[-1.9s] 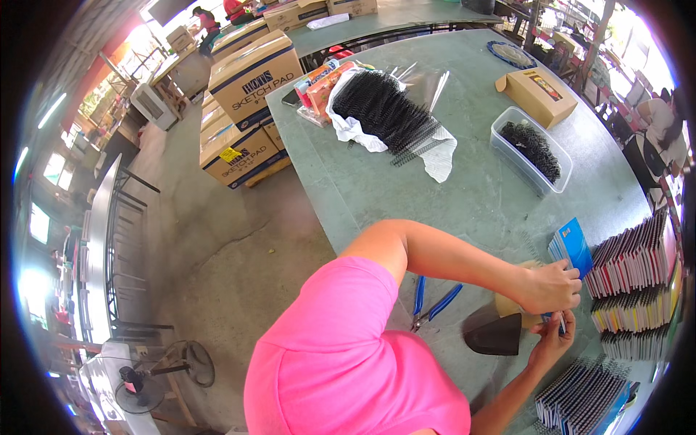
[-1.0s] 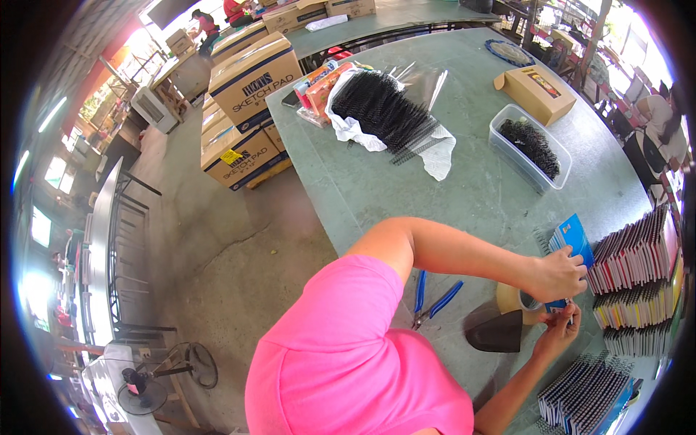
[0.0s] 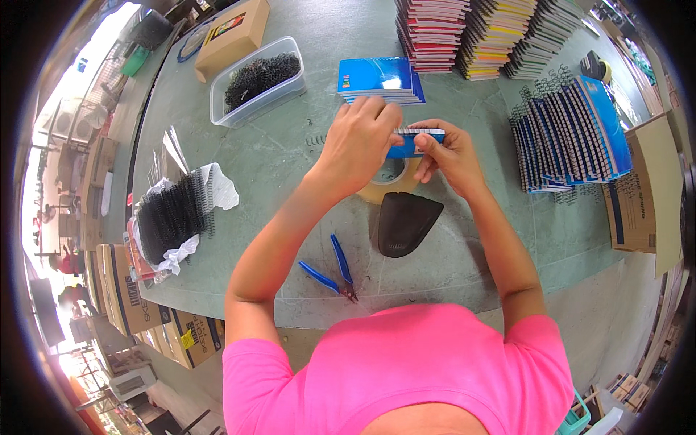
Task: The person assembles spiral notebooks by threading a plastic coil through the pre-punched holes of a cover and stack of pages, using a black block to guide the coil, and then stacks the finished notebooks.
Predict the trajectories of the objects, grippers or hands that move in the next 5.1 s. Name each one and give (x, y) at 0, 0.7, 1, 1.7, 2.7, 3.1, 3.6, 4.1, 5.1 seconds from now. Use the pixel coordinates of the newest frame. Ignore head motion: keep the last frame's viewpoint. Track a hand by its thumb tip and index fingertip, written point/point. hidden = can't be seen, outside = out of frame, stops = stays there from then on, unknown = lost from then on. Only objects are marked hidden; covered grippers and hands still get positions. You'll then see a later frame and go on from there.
blue notebook: (405, 142) (407, 142) (405, 141) (393, 141) (381, 149) (409, 169) (611, 116) (597, 115) (597, 115)
black spiral coil: (397, 132) (396, 130) (391, 134) (380, 133) (367, 140) (408, 164) (596, 112) (587, 117) (587, 117)
blue notebook: (375, 74) (375, 74) (375, 74) (375, 74) (375, 74) (375, 74) (375, 74) (375, 74) (393, 146)
left hand: (395, 137)/(393, 126) (400, 134)/(401, 117) (403, 139)/(405, 124) (428, 150)/(428, 134) (428, 154)/(436, 142) (380, 172)/(392, 151) (386, 151)/(383, 128) (346, 101)/(345, 81) (216, 180)/(216, 182)
right hand: (414, 136)/(408, 131) (411, 140)/(406, 135) (413, 136)/(406, 126) (426, 153)/(420, 152) (427, 159)/(422, 155) (414, 188)/(402, 158) (599, 149)/(610, 119) (587, 143)/(597, 116) (391, 145)/(386, 133)

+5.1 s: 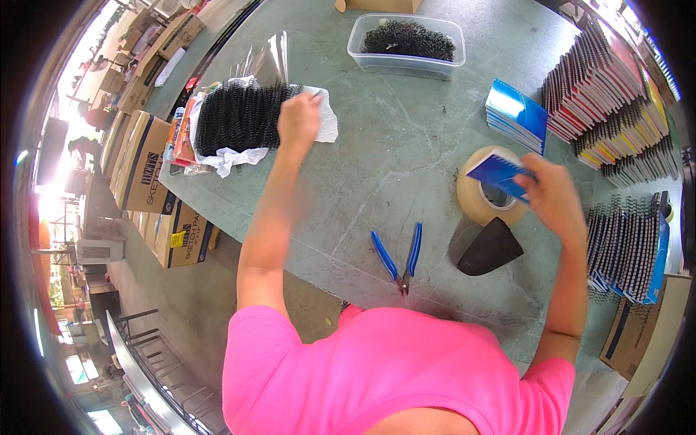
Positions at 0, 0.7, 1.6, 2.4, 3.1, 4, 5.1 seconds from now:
blue notebook: (502, 176) (509, 171) (509, 174) (507, 179) (514, 179) (516, 181) (494, 177)
black spiral coil: (301, 103) (299, 337) (451, 177) (432, 194) (467, 142) (486, 151) (475, 167)
black rounded block: (489, 248) (489, 248) (489, 248) (489, 248) (489, 248) (487, 182) (464, 258)
left hand: (319, 106)/(316, 108) (502, 379)/(568, 373) (483, 162)/(473, 163) (477, 148)/(467, 167) (480, 161)/(477, 136) (484, 165)/(494, 144) (496, 174)/(503, 160)
right hand: (518, 179)/(519, 167) (522, 174)/(516, 150) (502, 167)/(497, 156) (498, 173)/(494, 161) (497, 163)/(505, 150) (525, 189)/(524, 171) (515, 188)/(518, 170)

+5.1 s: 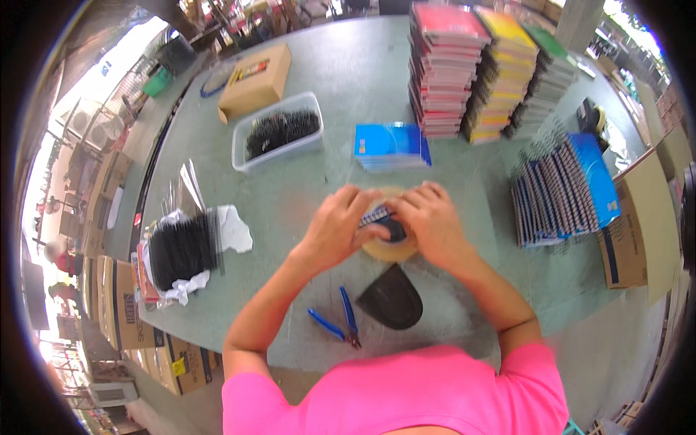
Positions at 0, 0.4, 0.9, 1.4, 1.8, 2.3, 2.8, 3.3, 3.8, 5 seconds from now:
blue notebook: (383, 217) (383, 212) (384, 211) (387, 211) (386, 215) (389, 206) (399, 210) (395, 205) (399, 208) (403, 210)
black spiral coil: (353, 223) (353, 213) (349, 209) (346, 207) (341, 216) (340, 203) (355, 202) (354, 194) (359, 203) (388, 195)
black rounded block: (391, 298) (391, 298) (391, 298) (391, 298) (391, 298) (408, 306) (360, 214) (396, 255) (401, 278) (356, 215)
left hand: (375, 218)/(373, 203) (372, 215)/(368, 202) (375, 217)/(370, 200) (385, 209)/(377, 197) (378, 217)/(369, 204) (405, 299)/(404, 274) (348, 212)/(356, 179) (392, 244)/(400, 221) (384, 210)/(382, 196) (382, 256)/(380, 230)
right hand: (401, 218)/(394, 202) (394, 215)/(394, 201) (398, 214)/(396, 201) (403, 213)/(395, 200) (400, 213)/(392, 202) (402, 205)/(402, 194) (401, 209)/(400, 199) (411, 206)/(406, 197) stops

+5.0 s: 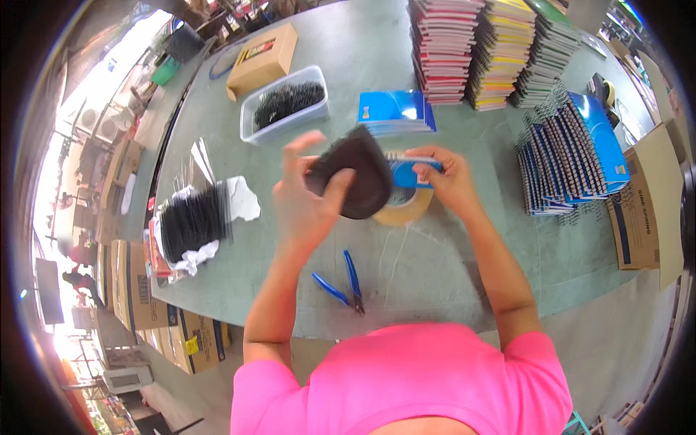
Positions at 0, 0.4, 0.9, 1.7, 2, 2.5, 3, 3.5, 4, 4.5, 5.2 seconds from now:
blue notebook: (402, 171) (398, 172) (401, 171) (412, 179) (401, 176) (397, 175) (399, 176) (402, 176) (400, 181) (400, 179) (390, 180)
black spiral coil: (386, 156) (360, 153) (366, 157) (376, 175) (374, 171) (384, 163) (389, 168) (379, 170) (384, 174) (384, 174) (377, 174)
black rounded block: (352, 174) (375, 189) (390, 200) (414, 264) stops
left hand: (380, 216)/(377, 189) (361, 185)/(373, 155) (381, 195)/(392, 170) (407, 184)/(400, 167) (393, 180)/(388, 162) (392, 174)/(387, 161) (391, 175)/(389, 161) (397, 176)/(393, 163) (399, 176)/(398, 159) (402, 177)/(397, 160) (406, 177)/(405, 164)
right hand: (415, 168)/(406, 154) (409, 174)/(401, 157) (414, 178)/(408, 148) (417, 183)/(415, 170) (407, 172)/(404, 161) (404, 172)/(399, 161) (403, 176)/(399, 167) (413, 165)/(404, 161) (411, 173)/(401, 163) (417, 181)/(413, 176) (426, 186)/(426, 179)

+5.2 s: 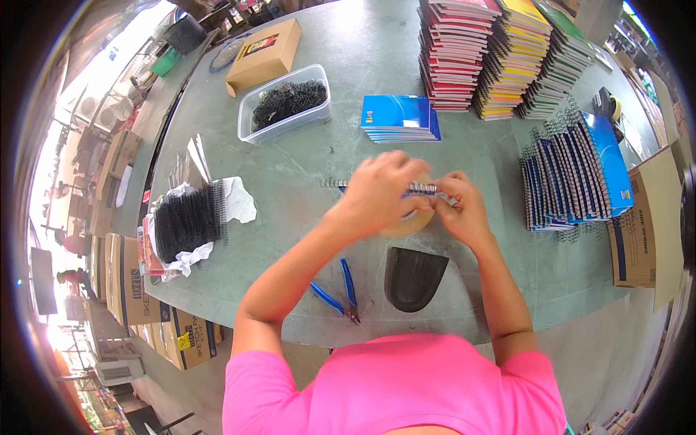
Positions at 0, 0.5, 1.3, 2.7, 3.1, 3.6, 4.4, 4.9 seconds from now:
blue notebook: (391, 191) (391, 194) (606, 147) (613, 152) stops
black spiral coil: (378, 186) (388, 192) (593, 147) (598, 153) stops
blue notebook: (396, 112) (396, 112) (396, 112) (403, 181) (401, 179) stops
black spiral coil: hidden hidden hidden (222, 198) (235, 202) (317, 164) (336, 194) (340, 192)
left hand: (408, 191)/(408, 178) (373, 203)/(375, 189) (417, 230)/(420, 214) (228, 205)/(221, 209) (243, 196)/(230, 181) (330, 156)/(332, 143) (352, 184)/(348, 176) (347, 176)/(351, 193)
right hand: (428, 199)/(428, 192) (410, 207)/(433, 160) (622, 151)/(618, 143) (398, 181)/(406, 173) (387, 177)/(394, 173) (387, 178)/(389, 171) (375, 172)/(369, 165) (376, 179)/(367, 172)

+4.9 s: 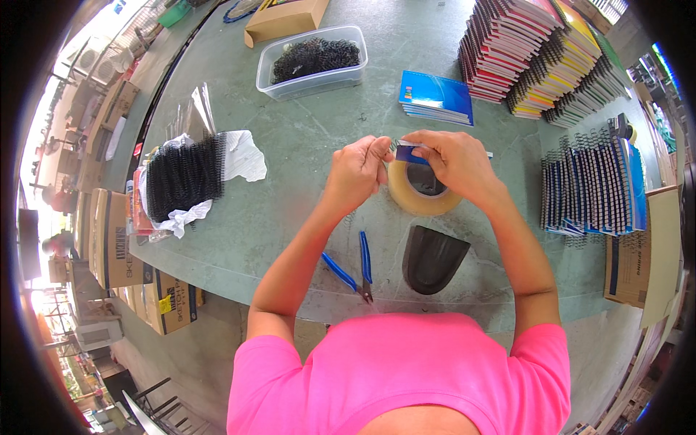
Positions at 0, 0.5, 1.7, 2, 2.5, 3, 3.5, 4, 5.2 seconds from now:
black spiral coil: (375, 158) (377, 143) (351, 155) (362, 141) (378, 127) (343, 129) (362, 148) (403, 140) (426, 149)
black rounded block: (434, 258) (434, 258) (443, 267) (423, 258) (367, 129) (388, 188) (404, 205) (416, 161) (418, 230)
left hand: (388, 143)/(385, 162) (374, 157)/(371, 144) (446, 259)/(441, 234) (417, 247)/(431, 213) (357, 143)/(362, 104) (368, 167)/(384, 142) (390, 198)/(411, 177) (396, 156)/(408, 126) (425, 160)/(426, 135)
right hand: (418, 152)/(408, 143) (403, 141)/(405, 133) (392, 157)/(392, 136) (441, 160)/(438, 147) (438, 145)/(433, 133) (432, 149)/(424, 131) (436, 168)/(423, 151) (432, 164)/(425, 143) (443, 166)/(433, 143)

